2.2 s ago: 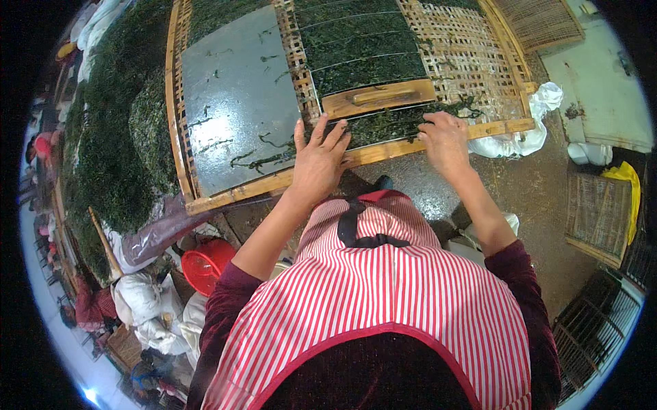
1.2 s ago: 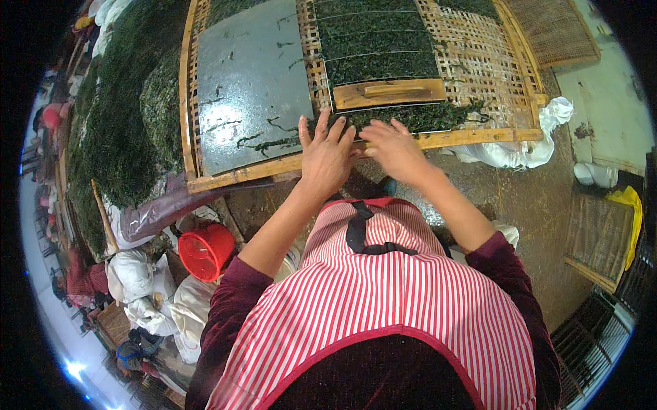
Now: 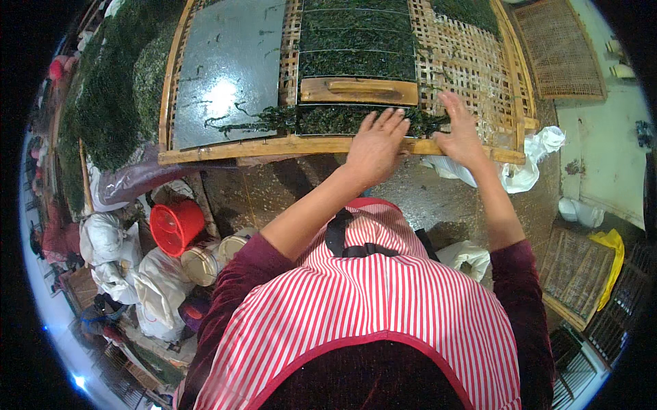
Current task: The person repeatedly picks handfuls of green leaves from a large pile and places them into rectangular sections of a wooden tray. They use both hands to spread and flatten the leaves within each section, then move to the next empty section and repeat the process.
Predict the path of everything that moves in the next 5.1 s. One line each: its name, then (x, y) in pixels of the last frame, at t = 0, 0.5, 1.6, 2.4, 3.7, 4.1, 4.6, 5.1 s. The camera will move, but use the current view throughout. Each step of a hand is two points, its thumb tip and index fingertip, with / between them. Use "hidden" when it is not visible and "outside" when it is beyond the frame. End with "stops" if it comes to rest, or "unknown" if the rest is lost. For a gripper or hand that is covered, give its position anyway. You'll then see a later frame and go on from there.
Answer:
small clump of green leaf scraps: (272, 120) (272, 120) (272, 120) (260, 126) hidden hidden hidden hidden
left hand: (403, 153)/(406, 122) (410, 148)/(411, 130) (404, 150)/(410, 125) (266, 118)/(279, 111) (295, 155)/(296, 129) (316, 156)/(315, 127) (318, 146)/(315, 118) (290, 152)/(293, 129)
right hand: (437, 130)/(437, 100) (428, 128)/(424, 118) (419, 143)/(418, 120) (309, 126)/(296, 111) (329, 120)/(329, 107) (349, 112)/(342, 102) (349, 119)/(342, 109) (381, 106)/(376, 94)

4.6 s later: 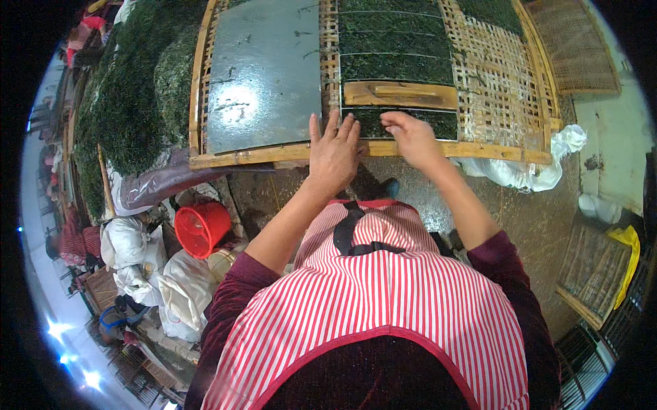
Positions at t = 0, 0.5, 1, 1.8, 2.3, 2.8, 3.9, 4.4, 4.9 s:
wooden press block with handle: (399, 95) (391, 100) (391, 124) (341, 93) (237, 82) stops
metal divider frame: (395, 55) (395, 55) (395, 55) (395, 55) (395, 55) (395, 55) (395, 55) (391, 59) (420, 49)
left hand: (359, 149)/(356, 121) (333, 155)/(337, 132) (345, 152)/(351, 131) (355, 164)/(343, 138) (351, 163)/(346, 141) (338, 154)/(333, 142) (339, 152)/(336, 142) (345, 150)/(342, 138) (390, 149)/(394, 126)
right hand: (391, 122)/(384, 112) (422, 109)/(417, 98) (414, 128)/(406, 119) (340, 88)/(335, 81) (448, 91)/(464, 74) (454, 62)/(454, 43) (478, 86)/(482, 86) (462, 70)/(465, 71) (456, 81)/(457, 85)

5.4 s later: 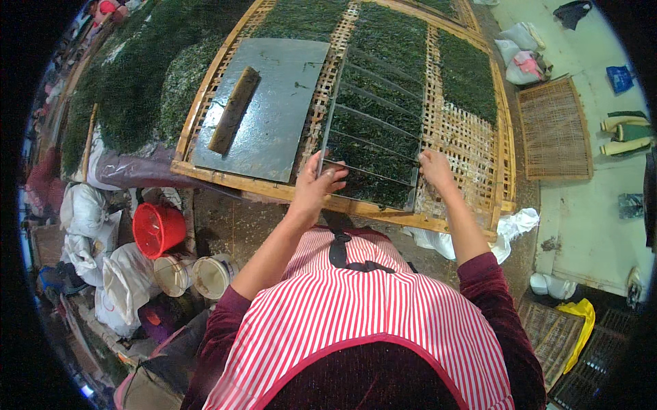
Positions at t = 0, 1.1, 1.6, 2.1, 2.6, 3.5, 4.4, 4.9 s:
metal divider frame: (377, 123) (412, 119) (457, 163) (457, 160) (458, 160) (457, 163) (456, 154) (456, 154)
left hand: (336, 171)/(329, 151) (346, 176)/(344, 147) (415, 212)/(410, 195) (420, 200)/(411, 183) (420, 167)/(430, 160) (337, 95)/(338, 93) (198, 129)/(194, 122) (214, 134)/(210, 123)
right hand: (420, 156)/(421, 159) (431, 171)/(431, 154) (477, 222)/(470, 226) (478, 218)/(483, 211) (477, 212)/(482, 205) (476, 222)/(483, 216) (376, 143)/(379, 126) (296, 167)/(308, 147)

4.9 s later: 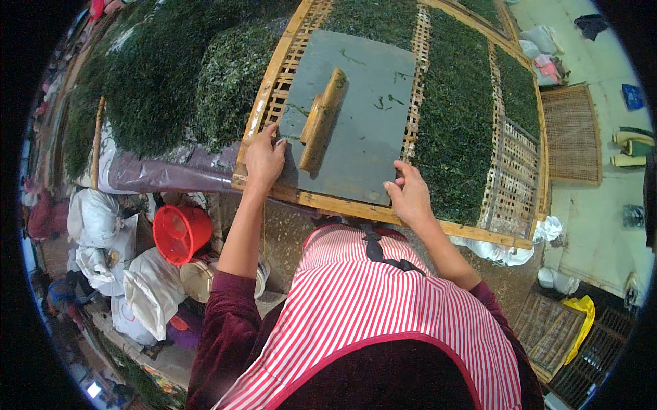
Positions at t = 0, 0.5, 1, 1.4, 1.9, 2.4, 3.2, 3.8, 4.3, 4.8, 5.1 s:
wooden press block with handle: (322, 121) (334, 119) (436, 156) (443, 154) stops
gray rectangular sheet: (347, 115) (363, 112) (449, 148) (446, 135) stops
bunch of long green leaf strands: hidden hidden hidden hidden (153, 114) (96, 98) hidden (83, 38) (79, 49) (115, 104) (96, 83)
left hand: (282, 141)/(274, 127) (289, 136)/(288, 128) (400, 170)/(393, 155) (357, 148)/(358, 128) (172, 130)/(150, 103) (86, 99)/(77, 91) unknown
right hand: (387, 186)/(397, 165) (409, 175)/(415, 164) (472, 207)/(477, 200) (486, 196)/(492, 185) (332, 144)/(333, 132) (285, 124)/(284, 114) (103, 62)/(102, 50) (170, 126)/(174, 115) (83, 83)/(87, 74) (108, 71)/(110, 80) (87, 59)/(87, 68)

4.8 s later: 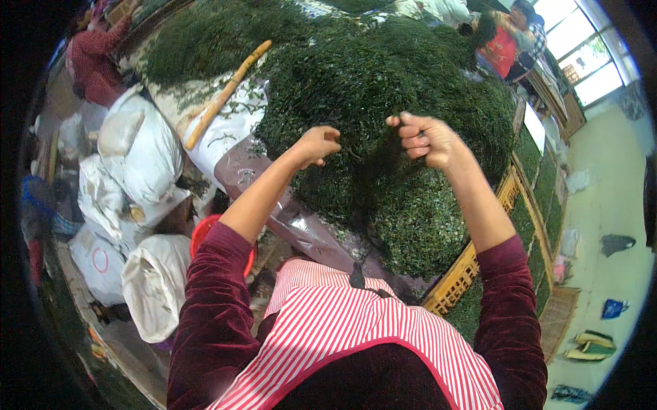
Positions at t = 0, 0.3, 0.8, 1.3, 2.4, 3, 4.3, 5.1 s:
bunch of long green leaf strands: (382, 164) (390, 106) outside (478, 62) (481, 177) (460, 221) (527, 336) (519, 328)
left hand: (338, 148)/(336, 135) (375, 160)/(377, 146) (354, 171)/(365, 159) (441, 126)/(457, 108) (438, 194)/(433, 192) (444, 240)/(455, 236) (537, 308)/(536, 313) (515, 306)/(510, 302)
right hand: (404, 111)/(392, 120) (426, 72)/(410, 77) unknown

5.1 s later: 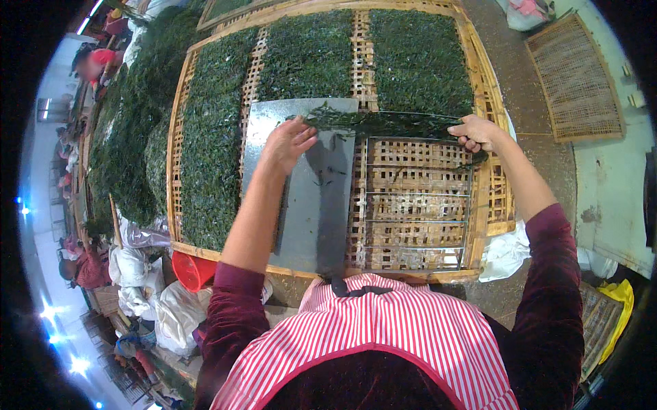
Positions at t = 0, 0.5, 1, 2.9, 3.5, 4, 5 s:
bunch of long green leaf strands: (390, 124) (397, 124) (372, 122) (409, 125) stops
small handful of chopped green leaves: hidden hidden hidden (182, 122) (428, 101) (418, 118) (417, 122)
left hand: (297, 118)/(300, 119) (414, 155)/(419, 130) (421, 156)/(427, 127) (174, 117)/(177, 106) (433, 100)/(436, 90) (394, 129)/(416, 105) (376, 148)/(383, 129)
right hand: (449, 129)/(458, 132) (459, 127)/(459, 124) (452, 125)/(450, 119) (284, 143)/(298, 134) (446, 93)/(429, 94) (427, 126)/(428, 118) (441, 129)/(439, 112)

